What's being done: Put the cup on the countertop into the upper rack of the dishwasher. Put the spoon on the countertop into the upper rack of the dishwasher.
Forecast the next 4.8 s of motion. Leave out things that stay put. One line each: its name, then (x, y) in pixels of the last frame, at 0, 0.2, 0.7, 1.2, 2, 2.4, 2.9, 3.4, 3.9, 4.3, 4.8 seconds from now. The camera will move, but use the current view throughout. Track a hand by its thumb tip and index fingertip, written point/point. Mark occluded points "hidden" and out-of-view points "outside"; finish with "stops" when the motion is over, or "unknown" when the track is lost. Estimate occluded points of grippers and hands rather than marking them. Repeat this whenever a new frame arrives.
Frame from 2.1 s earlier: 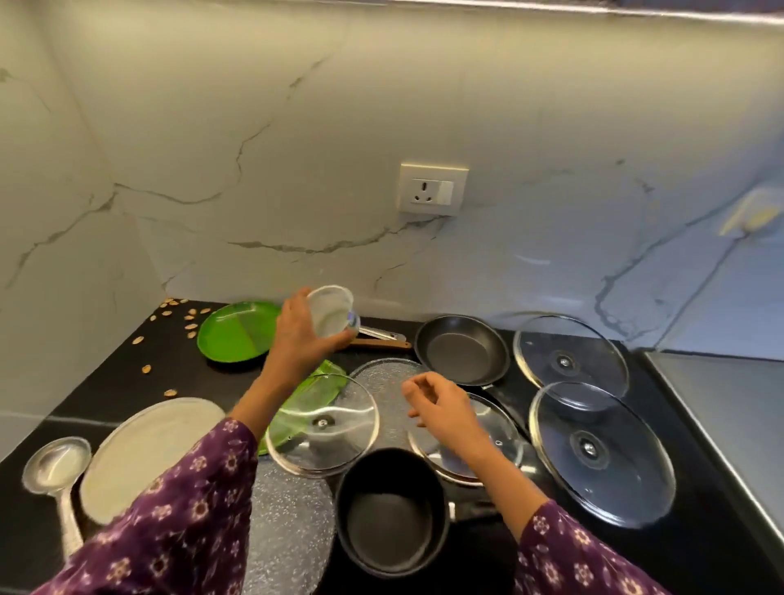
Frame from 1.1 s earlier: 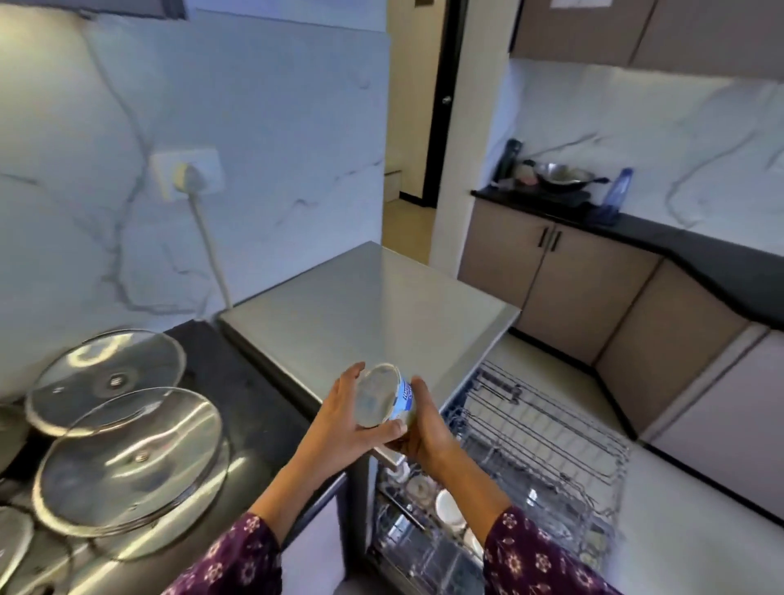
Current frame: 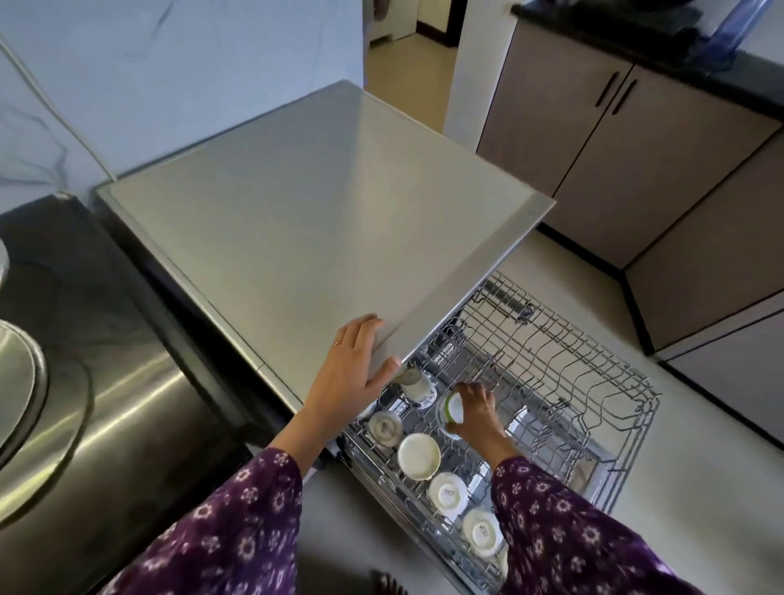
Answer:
small translucent plastic cup with blue-green label: (453, 411) (451, 414) (452, 415) (447, 427) stops
left hand: (400, 355)/(384, 318) (402, 355)/(390, 320) (399, 357)/(387, 326) (399, 357)/(385, 327) (314, 379)/(297, 341) (29, 442)/outside unknown
right hand: (446, 429)/(456, 382) (443, 432)/(453, 387) (440, 426)/(454, 388) (443, 451)/(446, 397) (440, 391)/(437, 385) (203, 388)/(201, 378) outside outside outside unknown

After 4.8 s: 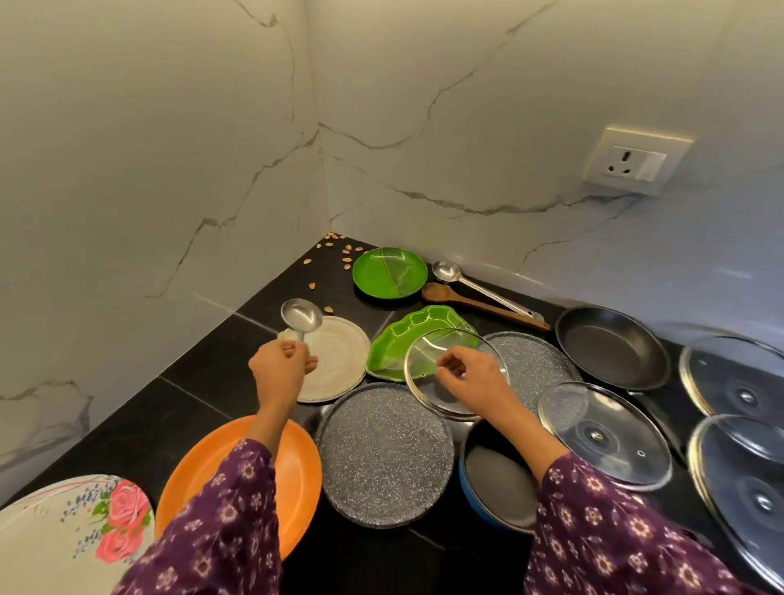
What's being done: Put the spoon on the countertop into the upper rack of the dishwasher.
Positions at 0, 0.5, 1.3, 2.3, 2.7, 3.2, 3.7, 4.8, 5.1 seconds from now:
steel ladle with wide bowl: (300, 332) (687, 442) outside outside outside outside stops
left hand: (300, 345)/(307, 349) (654, 447)/(671, 483) outside outside outside outside outside (405, 412)/(400, 401) (408, 383)/(401, 375)
right hand: (440, 371)/(439, 369) (670, 440)/(640, 425) outside outside outside outside outside (511, 330)/(506, 321) (509, 319)/(504, 307)

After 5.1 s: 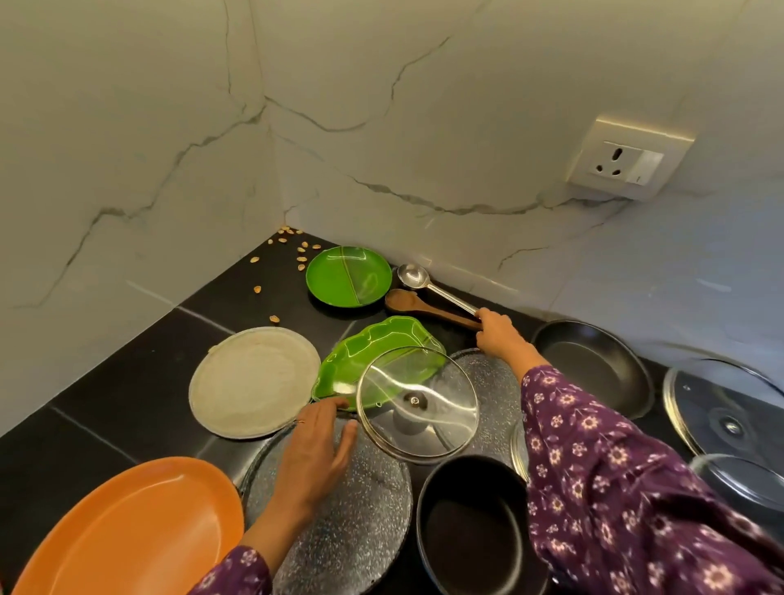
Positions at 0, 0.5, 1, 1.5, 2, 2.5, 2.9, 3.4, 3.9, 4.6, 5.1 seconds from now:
wooden spoon: (443, 314) (452, 314) (526, 291) outside hidden outside outside outside hidden hidden outside
left hand: (356, 422)/(351, 407) (360, 401)/(354, 388) (473, 408)/(461, 387) outside outside outside outside outside outside outside outside
right hand: (481, 335)/(475, 320) (466, 324)/(467, 316) (561, 317)/(563, 314) outside unknown

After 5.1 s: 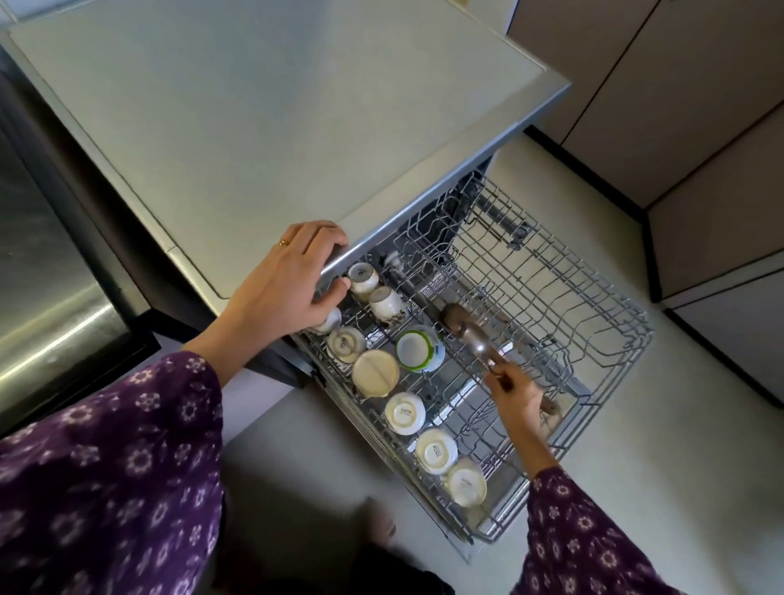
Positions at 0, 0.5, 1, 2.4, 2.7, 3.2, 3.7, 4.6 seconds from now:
steel ladle with wide bowl: (489, 355) (463, 396) (462, 394) hidden hidden hidden hidden hidden
right hand: (490, 376)/(491, 371) (471, 414)/(473, 410) (470, 413)/(473, 408) outside outside outside outside unknown

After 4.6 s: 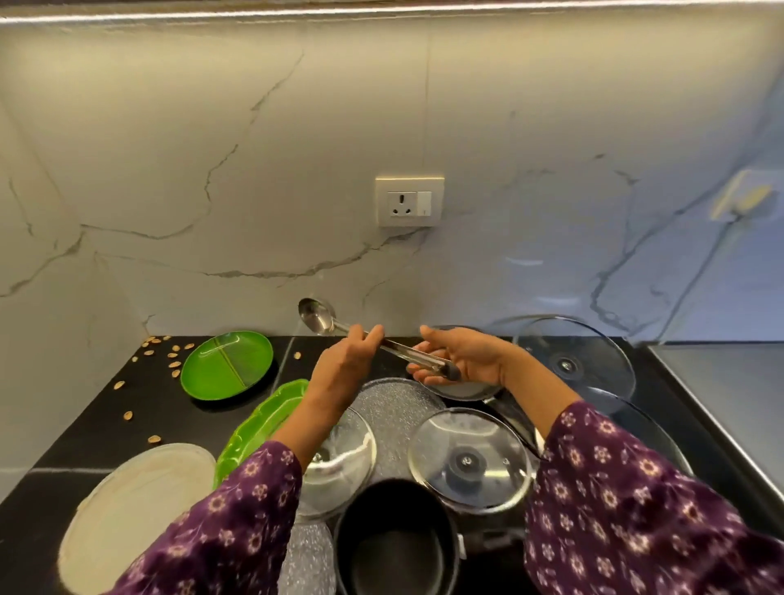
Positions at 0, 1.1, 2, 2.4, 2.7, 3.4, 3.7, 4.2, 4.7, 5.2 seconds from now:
steel ladle with long flat handle: (377, 342) outside outside outside outside outside outside outside outside outside
left hand: (362, 353)/(373, 341) outside outside outside outside outside outside outside outside outside
right hand: (419, 332)/(411, 359) outside outside outside outside outside outside outside outside outside

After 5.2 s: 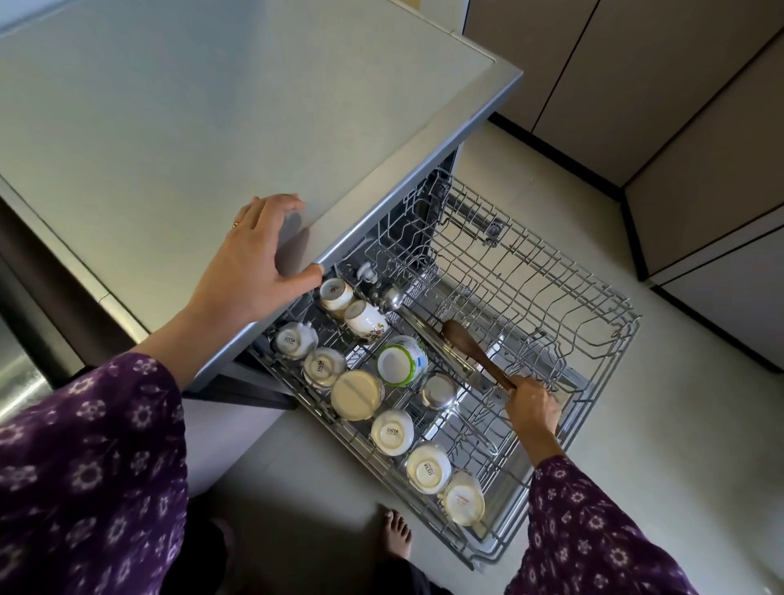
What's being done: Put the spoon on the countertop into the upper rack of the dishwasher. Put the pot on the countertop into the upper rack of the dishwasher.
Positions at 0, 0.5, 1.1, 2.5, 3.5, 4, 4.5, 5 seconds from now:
wooden spoon: (496, 372) (484, 363) (481, 361) hidden hidden hidden hidden hidden
right hand: (513, 394)/(513, 385) (499, 378)/(502, 377) (483, 377)/(490, 367) outside unknown

